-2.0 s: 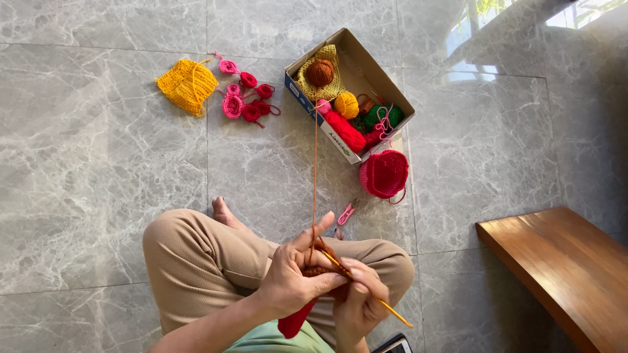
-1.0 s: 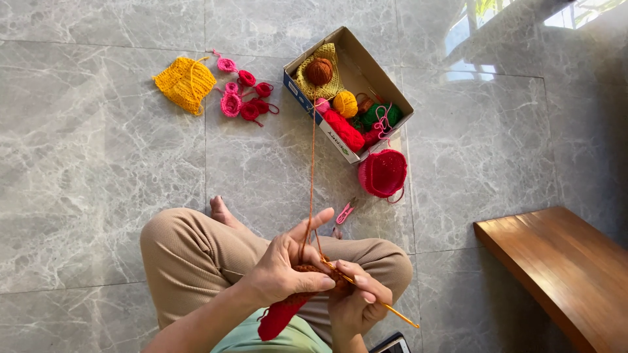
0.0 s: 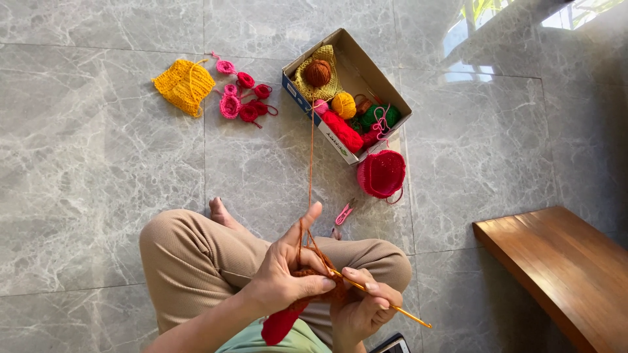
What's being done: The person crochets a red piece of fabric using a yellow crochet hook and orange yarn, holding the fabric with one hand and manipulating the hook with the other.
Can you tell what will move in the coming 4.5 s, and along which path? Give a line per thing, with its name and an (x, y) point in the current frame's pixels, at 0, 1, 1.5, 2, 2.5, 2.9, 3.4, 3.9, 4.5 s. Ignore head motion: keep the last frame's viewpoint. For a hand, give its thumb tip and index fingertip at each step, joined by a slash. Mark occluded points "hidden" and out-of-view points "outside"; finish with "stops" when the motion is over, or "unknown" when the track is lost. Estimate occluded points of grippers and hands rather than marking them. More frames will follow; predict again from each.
yellow crochet hook: (381, 299) (371, 291) (372, 298) (364, 292) (368, 280) (380, 280) (368, 314) (376, 308) (358, 289)
red and rust-orange crochet piece: (304, 297) (303, 297) (314, 281) (308, 293) (307, 297) (306, 291) (327, 270) (304, 296) (309, 290)
left hand: (326, 285)/(318, 208) (323, 282)/(329, 225) (326, 284)/(303, 199) (323, 282)/(300, 200) (323, 289)/(316, 210) (319, 284)/(315, 207) (319, 275)/(324, 250) (321, 279)/(324, 219) (332, 288)/(323, 216)
right hand: (385, 307)/(372, 291) (374, 299)/(361, 283) (369, 298)/(365, 282) (359, 292)/(353, 280) (379, 288)/(369, 273) (392, 285)/(373, 277) (351, 295)/(352, 288) (374, 312)/(368, 295) (351, 287)/(346, 279)

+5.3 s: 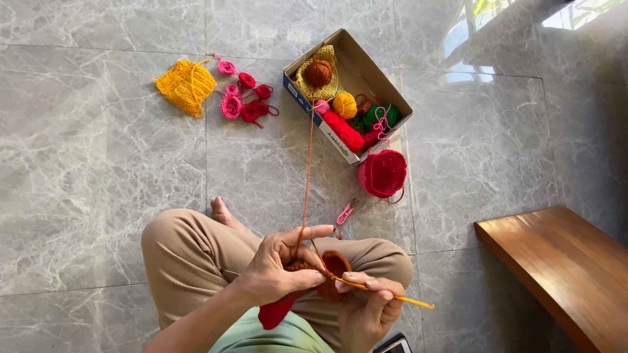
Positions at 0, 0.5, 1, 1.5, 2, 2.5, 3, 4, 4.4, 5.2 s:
yellow crochet hook: (381, 291) (363, 298) (356, 291) (381, 287) (361, 298) (364, 262) (382, 284) (379, 294) (352, 290) (359, 298)
red and rust-orange crochet piece: (304, 284) (310, 296) (311, 287) (298, 292) (320, 270) (310, 299) (309, 289) (314, 273) (314, 291) (312, 278)
left hand: (317, 280)/(329, 231) (326, 292)/(339, 230) (331, 289)/(337, 227) (312, 294)/(333, 258) (324, 280)/(337, 236) (324, 282)/(330, 228) (319, 281)/(327, 235) (322, 274)/(331, 238) (332, 283)/(329, 220) (334, 291)/(338, 236)
right hand: (389, 298)/(374, 286) (364, 307)/(356, 286) (352, 297)/(351, 283) (394, 291)/(376, 284) (354, 280)/(356, 275) (378, 262)/(367, 259) (385, 284)/(369, 279) (385, 302)/(371, 286) (347, 291)/(346, 283) (352, 291)/(348, 284)

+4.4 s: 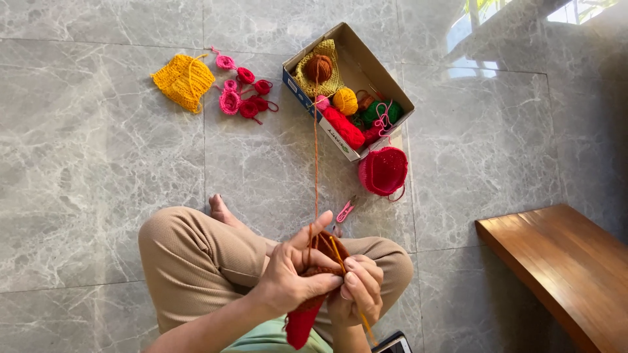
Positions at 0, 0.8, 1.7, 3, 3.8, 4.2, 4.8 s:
yellow crochet hook: (352, 289) (359, 297) (385, 295) (383, 296) (366, 301) (376, 270) (365, 304)
red and rust-orange crochet piece: (314, 290) (312, 277) (303, 286) (302, 290) (313, 281) (305, 293) (326, 265)
left hand: (332, 282)/(330, 218) (335, 290)/(339, 235) (324, 285)/(337, 241) (315, 284)/(333, 244) (326, 290)/(337, 237) (316, 276)/(329, 236) (319, 268)/(327, 244)
right hand: (347, 290)/(346, 282) (352, 290)/(349, 284) (395, 304)/(379, 288) (390, 304)/(376, 289) (364, 303)/(365, 292) (389, 274)/(372, 268) (352, 292)/(350, 282)

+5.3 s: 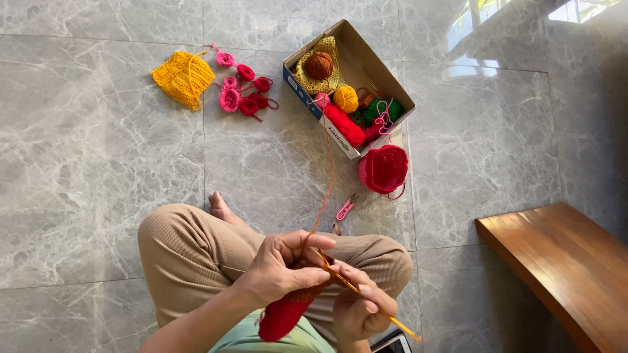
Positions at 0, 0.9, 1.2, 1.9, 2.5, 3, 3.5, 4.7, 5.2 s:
yellow crochet hook: (372, 302) (368, 289) (362, 300) (381, 303) (359, 298) (353, 296) (387, 307) (364, 289) (363, 289)
red and rust-orange crochet piece: (298, 296) (307, 280) (311, 283) (302, 283) (310, 292) (310, 292) (300, 293) (308, 291) (313, 277)
left hand: (321, 277)/(331, 248) (334, 286)/(346, 250) (337, 284)/(313, 201) (322, 277)/(322, 208) (335, 291)/(328, 216) (333, 287)/(329, 219) (321, 284)/(334, 227) (336, 292)/(342, 225) (325, 288)/(338, 237)
right hand: (371, 311)/(365, 293) (367, 293)/(360, 280) (356, 297)/(355, 288) (384, 311)/(376, 295) (351, 296)/(352, 285) (346, 295)/(351, 288) (390, 316)/(380, 295) (363, 292)/(357, 280) (359, 292)/(361, 278)

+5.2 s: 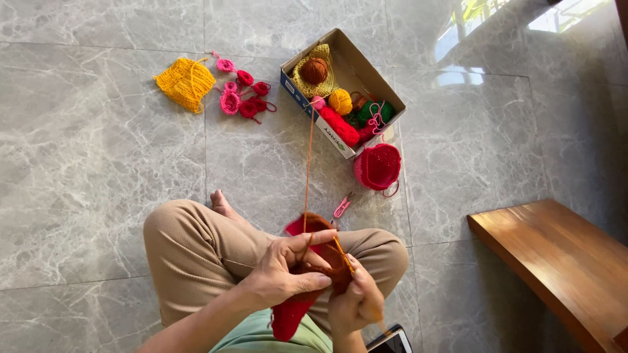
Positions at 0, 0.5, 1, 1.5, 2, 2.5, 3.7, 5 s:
yellow crochet hook: (360, 285) (373, 268) (356, 299) (377, 296) (356, 289) (362, 293) (383, 294) (361, 265)
red and rust-orange crochet piece: (310, 275) (304, 285) (326, 256) (298, 280) (306, 276) (297, 282) (297, 282) (306, 287)
left hand: (322, 285)/(334, 235) (313, 272)/(327, 233) (320, 263)/(323, 220) (316, 270)/(325, 248) (328, 279)/(336, 231) (324, 280)/(335, 233) (315, 278)/(332, 227) (317, 282)/(328, 232)
right hand: (356, 288)/(358, 275) (383, 270)/(367, 264) (346, 284)/(348, 278) (383, 305)/(372, 291) (348, 283)/(349, 275) (361, 301)/(358, 286) (389, 303)/(376, 288) (374, 270)/(359, 261)

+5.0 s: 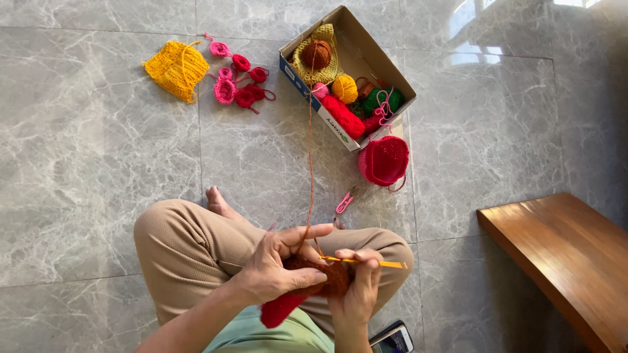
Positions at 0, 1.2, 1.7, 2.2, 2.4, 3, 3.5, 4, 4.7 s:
yellow crochet hook: (363, 262) (363, 290) (369, 297) (354, 289) (372, 289) (376, 297) (364, 291) (375, 294) (355, 285)
red and rust-orange crochet piece: (306, 284) (288, 280) (305, 274) (316, 271) (297, 276) (308, 280) (299, 290) (295, 287) (298, 273)
left hand: (318, 281)/(330, 230) (318, 273)/(333, 231) (326, 274)/(337, 230) (334, 280)/(324, 208) (327, 275)/(320, 203) (334, 287)/(336, 221) (328, 283)/(329, 208) (320, 274)/(326, 213) (329, 281)/(333, 221)
right hand: (376, 267)/(361, 257) (360, 294)/(357, 280) (365, 302)/(361, 286) (348, 290)/(350, 279) (374, 296)/(366, 280) (374, 303)/(367, 286) (364, 298)/(359, 282) (374, 302)/(367, 284) (349, 286)/(347, 272)

